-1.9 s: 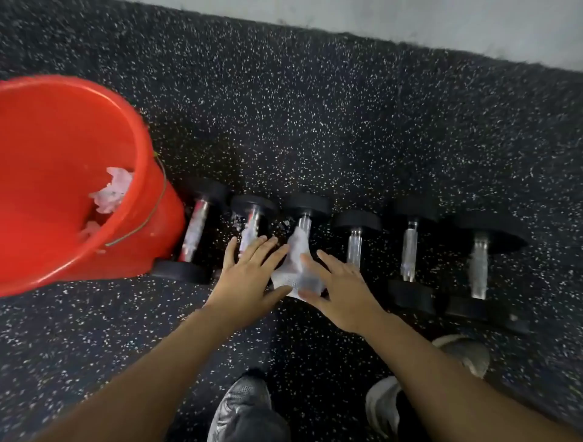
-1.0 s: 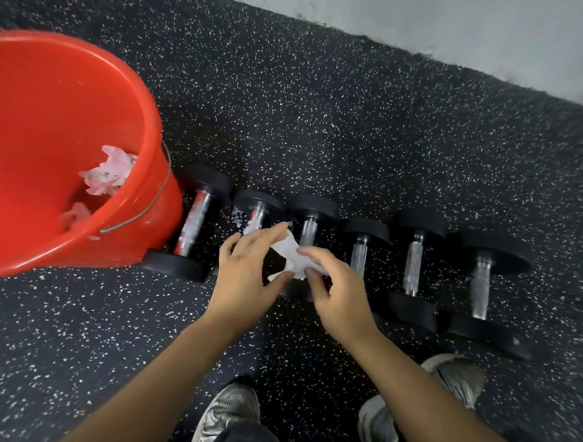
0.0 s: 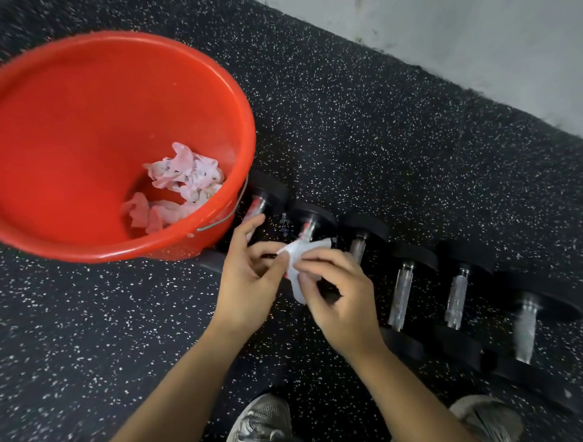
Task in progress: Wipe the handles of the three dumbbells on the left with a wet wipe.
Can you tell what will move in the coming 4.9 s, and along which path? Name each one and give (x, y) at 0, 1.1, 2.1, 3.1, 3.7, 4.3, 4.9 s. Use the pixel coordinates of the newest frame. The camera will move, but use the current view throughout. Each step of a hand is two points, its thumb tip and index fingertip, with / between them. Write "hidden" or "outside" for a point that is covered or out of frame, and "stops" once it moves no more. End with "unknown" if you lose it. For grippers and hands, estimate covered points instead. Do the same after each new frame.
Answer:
white wet wipe: (299, 262) (259, 274) (232, 245) (242, 226) (241, 241) (237, 248) (237, 248)
left hand: (286, 253)/(265, 217) (249, 262)/(230, 233) (239, 267)/(219, 229) (237, 267)/(220, 236) stops
right hand: (305, 271)/(299, 258) (266, 269)/(254, 258) (241, 248)/(230, 245) (244, 227)/(237, 215) (242, 245)/(233, 231) (237, 250)/(229, 240) (234, 249)/(227, 240)

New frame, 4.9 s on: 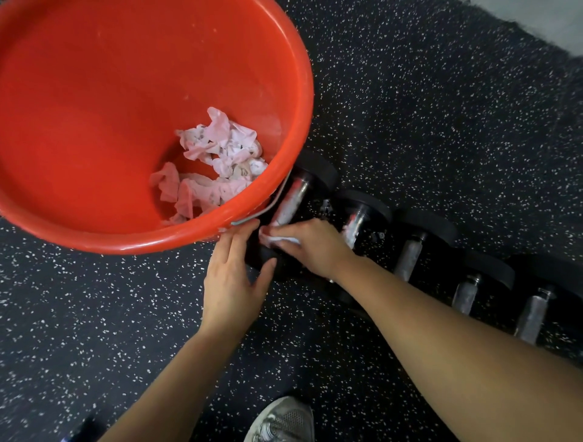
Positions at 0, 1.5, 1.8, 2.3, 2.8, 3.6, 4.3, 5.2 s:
white wet wipe: (272, 237) (334, 249) (341, 241) (325, 273) (330, 275) (352, 223) (340, 246) (329, 271)
left hand: (271, 262)/(254, 224) (336, 284)/(297, 235) (339, 285)/(296, 235) (340, 287)/(295, 237) (340, 288)/(298, 237) (335, 283)/(295, 237) (335, 283)/(294, 237) (339, 285)/(301, 233)
right hand: (269, 239)/(262, 226) (341, 248)/(330, 236) (344, 242)/(335, 228) (328, 272)/(317, 262) (340, 274)/(319, 259) (358, 227)/(346, 210) (350, 250)/(336, 232) (333, 273)/(317, 259)

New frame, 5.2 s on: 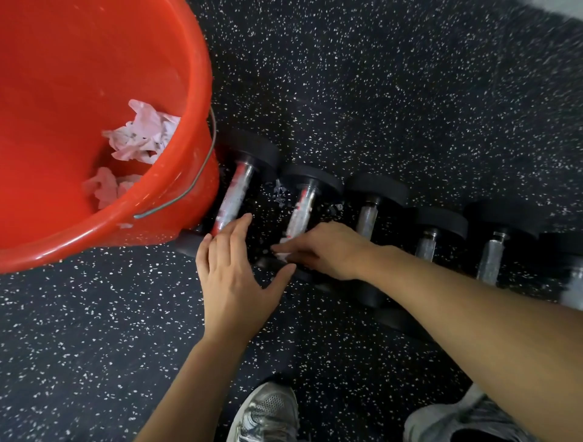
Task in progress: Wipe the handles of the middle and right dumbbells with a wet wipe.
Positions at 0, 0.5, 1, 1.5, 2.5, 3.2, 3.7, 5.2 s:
white wet wipe: (283, 252) (367, 213) (361, 228) (353, 266) (354, 269) (360, 232) (355, 268) (430, 257)
left hand: (291, 263)/(244, 218) (360, 282)/(320, 222) (364, 286)/(320, 228) (363, 286)/(317, 228) (363, 285)/(319, 228) (363, 283)/(319, 228) (362, 285)/(319, 229) (425, 303)/(388, 236)
right hand: (287, 253)/(269, 242) (375, 213)/(364, 200) (367, 229)/(355, 217) (356, 272)/(340, 265) (359, 272)/(340, 267) (370, 237)/(352, 220) (362, 272)/(342, 259) (436, 256)/(420, 236)

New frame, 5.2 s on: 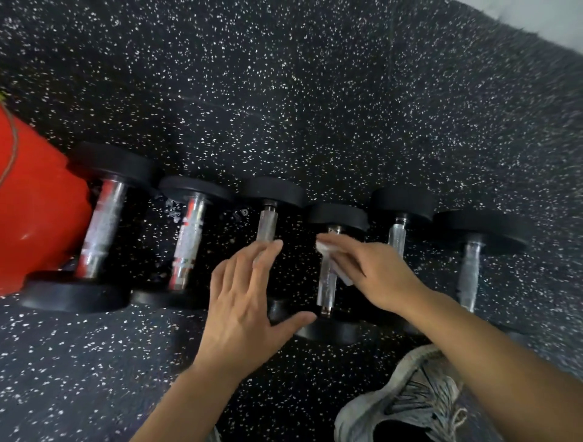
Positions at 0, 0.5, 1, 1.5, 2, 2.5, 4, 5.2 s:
white wet wipe: (330, 255) (330, 263) (329, 246) (328, 247) (323, 296) (323, 299) (333, 259) (393, 264)
left hand: (316, 310)/(276, 243) (335, 332)/(299, 255) (337, 333)/(297, 256) (335, 332)/(296, 256) (339, 333)/(299, 255) (336, 333)/(300, 254) (345, 331)/(299, 254) (434, 325)/(396, 248)
right hand: (335, 253)/(319, 234) (334, 272)/(318, 258) (333, 250)/(319, 233) (334, 255)/(318, 237) (332, 298)/(306, 282) (331, 302)/(307, 289) (336, 267)/(317, 250) (403, 264)/(383, 257)

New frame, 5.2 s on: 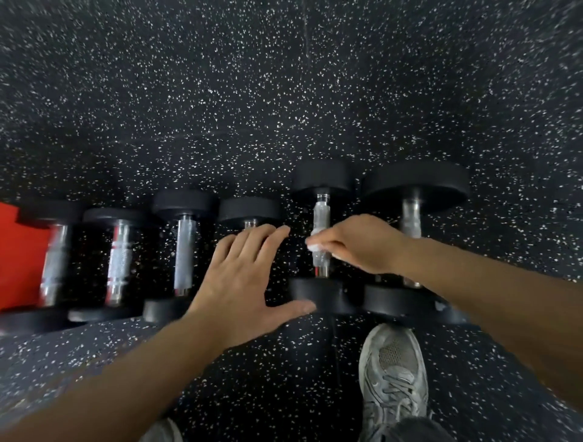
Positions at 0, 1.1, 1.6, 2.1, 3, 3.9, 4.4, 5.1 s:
white wet wipe: (316, 244) (316, 218) (318, 210) (318, 210) (314, 233) (408, 215) (423, 217) (461, 236)
large black dumbbell with chrome handle: (412, 237) (412, 237) (412, 237) (412, 237) (412, 237) (412, 237) (429, 246) (469, 247)
left hand: (315, 301)/(285, 227) (318, 291)/(271, 238) (317, 291)/(269, 240) (317, 291)/(270, 239) (316, 290)/(269, 239) (397, 299)/(348, 231) (451, 306)/(382, 221) (503, 313)/(430, 224)
right hand: (323, 242)/(306, 239) (324, 220)/(307, 210) (326, 211)/(309, 199) (325, 211)/(310, 199) (324, 234)/(306, 226) (422, 220)/(402, 206) (435, 219)/(414, 206) (469, 236)/(447, 228)

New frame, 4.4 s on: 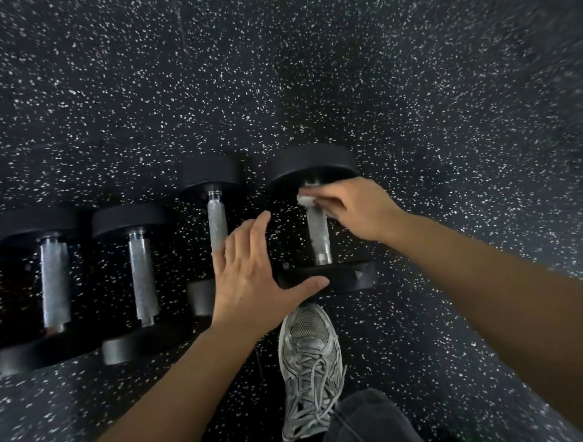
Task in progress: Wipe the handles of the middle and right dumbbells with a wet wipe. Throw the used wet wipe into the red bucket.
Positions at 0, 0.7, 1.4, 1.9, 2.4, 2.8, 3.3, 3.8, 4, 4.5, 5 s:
white wet wipe: (307, 200) (343, 212) (371, 240) (336, 231) (316, 241) (305, 209) (295, 214) (295, 229) (270, 236) hidden hidden
large black dumbbell with chrome handle: (318, 226) (353, 220) (372, 215) (341, 218) (319, 220) (304, 226) (304, 226) (302, 222) (297, 230) (297, 230) hidden
left hand: (327, 277)/(265, 208) (371, 273)/(308, 204) (404, 271)/(333, 202) (334, 278)/(283, 200) (338, 273)/(280, 191) (292, 277)/(238, 199) (290, 276)/(236, 201) (286, 276)/(227, 202) (235, 271)/(164, 184) unknown
right hand: (316, 200)/(298, 190) (348, 211)/(332, 206) (377, 238)/(361, 240) (346, 231)/(327, 227) (327, 244)/(308, 241) (316, 215)/(297, 201) (306, 214)/(286, 206) (304, 228)/(287, 230) (276, 231)/(259, 230) unknown

